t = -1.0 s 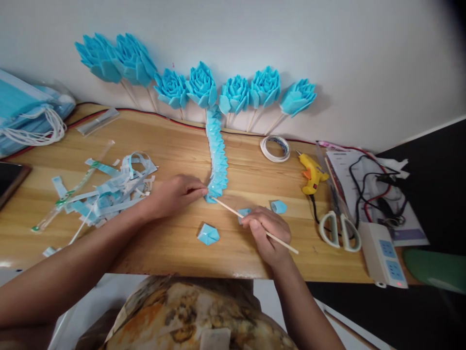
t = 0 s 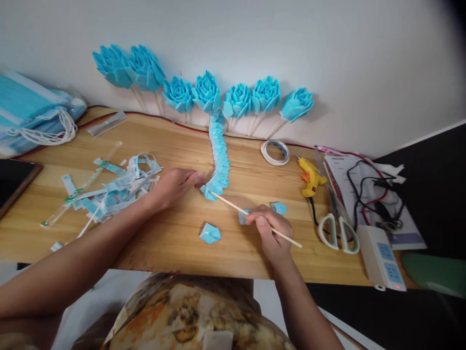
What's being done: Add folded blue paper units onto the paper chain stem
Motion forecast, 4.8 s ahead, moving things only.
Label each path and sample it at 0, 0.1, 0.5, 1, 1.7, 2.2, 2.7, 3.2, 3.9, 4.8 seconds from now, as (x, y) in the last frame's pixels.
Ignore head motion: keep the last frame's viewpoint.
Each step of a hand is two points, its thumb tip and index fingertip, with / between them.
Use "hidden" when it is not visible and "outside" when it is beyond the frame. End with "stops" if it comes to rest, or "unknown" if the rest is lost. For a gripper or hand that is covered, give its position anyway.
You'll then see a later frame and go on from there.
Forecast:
thin wooden stick: (256, 219) (256, 219) (257, 222) (255, 223) (256, 222) (287, 219) (313, 220) (334, 221) stops
folded blue paper unit: (210, 233) (210, 233) (210, 233) (210, 233) (210, 233) (210, 233) (210, 233) (210, 233) (207, 229) (204, 201)
left hand: (204, 173)/(203, 186) (205, 173)/(207, 183) (210, 182)/(214, 176) (209, 192)/(215, 179) (209, 191)/(214, 179) unknown
right hand: (258, 216)/(247, 223) (258, 217)/(248, 224) (256, 219)/(247, 226) (254, 221)/(244, 227) (258, 220)/(247, 226) (287, 229)/(280, 216) (324, 216)/(318, 199) (221, 230)/(220, 232) (217, 227)/(215, 230) (213, 198)/(211, 193)

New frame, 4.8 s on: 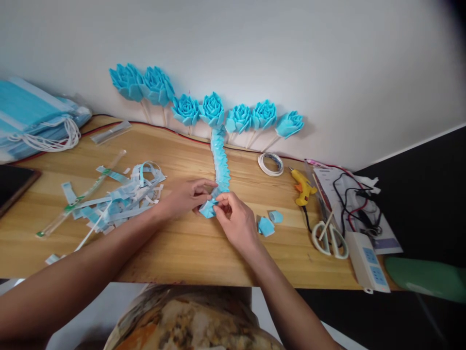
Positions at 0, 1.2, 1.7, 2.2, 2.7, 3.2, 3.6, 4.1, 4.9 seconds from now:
thin wooden stick: (325, 227) (325, 227) (327, 227) (344, 217) (332, 242) (237, 218) (247, 212) (299, 227) (288, 222)
long blue paper chain: (220, 163) (226, 172) (227, 171) (224, 166) (226, 174) (224, 171) (228, 168) (227, 160) (227, 161)
folded blue paper unit: (208, 209) (223, 244) stops
left hand: (213, 199)/(218, 188) (230, 211)/(224, 193) (223, 207)/(217, 188) (217, 201)/(219, 192) (216, 206)/(217, 200) (210, 204)/(209, 195) (218, 198)/(224, 205) (235, 187)/(237, 185) (235, 191)/(240, 188)
right hand: (217, 207)/(215, 202) (235, 244)/(229, 243) (339, 216)/(338, 212) (344, 213)/(342, 209) (335, 239)/(317, 233) (231, 221)/(230, 223) (242, 213)/(236, 215) (281, 216)/(271, 201) (285, 214)/(267, 216)

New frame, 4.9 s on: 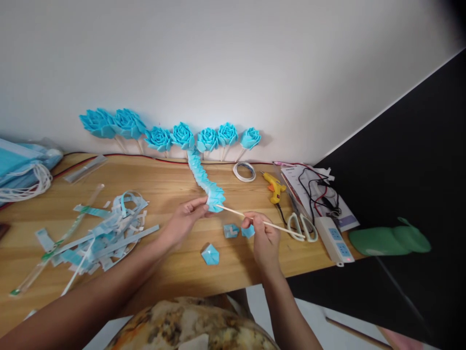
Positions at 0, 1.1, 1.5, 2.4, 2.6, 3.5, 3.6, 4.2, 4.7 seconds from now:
thin wooden stick: (260, 222) (256, 223) (258, 225) (259, 225) (255, 224) (258, 225) (257, 225) (251, 227) (248, 226)
left hand: (212, 205)/(217, 200) (215, 208)/(214, 209) (214, 207)/(212, 210) (214, 206)/(215, 209) (213, 205)/(215, 209) (212, 206)/(215, 205) (213, 207)/(215, 204) (211, 208)/(214, 205) (208, 208)/(210, 203)
right hand: (256, 216)/(243, 220) (250, 216)/(239, 218) (253, 219)/(242, 220) (250, 218)/(239, 220) (249, 217)/(238, 218) (250, 218)/(240, 218) (250, 219)/(239, 219) (243, 222)/(235, 218) (237, 219)/(229, 216)

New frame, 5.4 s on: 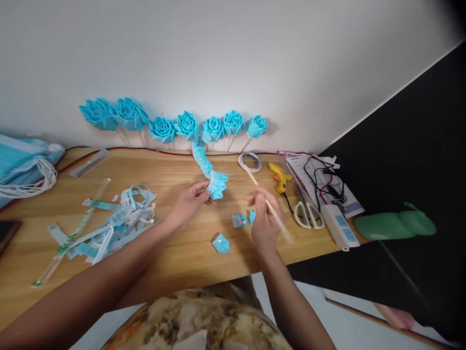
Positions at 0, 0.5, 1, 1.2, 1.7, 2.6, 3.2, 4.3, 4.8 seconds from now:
thin wooden stick: (267, 203) (239, 200) (243, 202) (243, 201) (261, 217) (258, 216) (249, 216) (257, 216) (248, 217)
left hand: (214, 192)/(217, 186) (217, 195)/(220, 190) (219, 201)/(220, 191) (219, 199)/(221, 190) (211, 197)/(211, 185) (217, 201)/(217, 188) (212, 204)/(215, 188) (207, 201)/(208, 203) (209, 200)/(209, 201)
right hand: (260, 193)/(252, 188) (225, 199)/(229, 196) (230, 200)/(233, 198) (229, 198)/(232, 197) (259, 207)/(242, 212) (252, 206)/(238, 219) (242, 207)/(232, 221) (253, 206)/(240, 218) (240, 206)/(231, 222)

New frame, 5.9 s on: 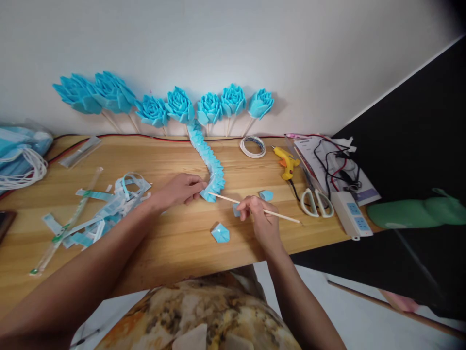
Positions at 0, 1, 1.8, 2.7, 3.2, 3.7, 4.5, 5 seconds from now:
thin wooden stick: (254, 207) (265, 205) (311, 189) stops
folded blue paper unit: (221, 233) (221, 233) (221, 233) (213, 226) (212, 219) (208, 215) (211, 208) (212, 209)
left hand: (211, 184)/(200, 196) (208, 188)/(201, 197) (207, 187)/(202, 194) (205, 193)/(203, 198) (209, 207)/(207, 212) (206, 207)/(202, 212) (205, 203)/(204, 208) (205, 202)/(203, 207)
right hand: (252, 198)/(237, 211) (265, 200)/(255, 204) (265, 205)/(257, 200) (222, 223)/(219, 225) (221, 215)/(221, 213) (219, 212)/(216, 212) (220, 207)/(219, 208) (220, 206)/(218, 208)

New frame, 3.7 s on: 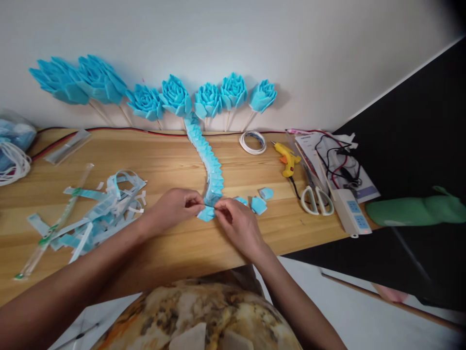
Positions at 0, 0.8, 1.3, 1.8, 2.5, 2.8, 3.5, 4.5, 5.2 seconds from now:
long blue paper chain: (209, 157) (209, 157) (209, 157) (209, 157) (209, 157) (209, 157) (210, 162) (210, 164) (208, 172)
folded blue paper unit: (206, 214) (210, 207) (210, 208) (210, 208) (207, 208) (207, 209) (207, 209) (208, 211) (217, 216)
left hand: (205, 206)/(200, 211) (204, 202)/(202, 207) (204, 200)/(202, 205) (201, 201)/(198, 206) (199, 201)/(201, 204) (194, 201)/(204, 203) (191, 200)/(204, 203) (192, 204)/(199, 210) (200, 214)/(210, 219)
right hand: (218, 211)/(215, 211) (219, 206)/(218, 206) (219, 204)/(217, 207) (218, 203)/(215, 206) (226, 207)/(211, 203) (221, 207)/(209, 204) (235, 208)/(218, 206) (231, 210)/(216, 211) (247, 207)/(232, 205)

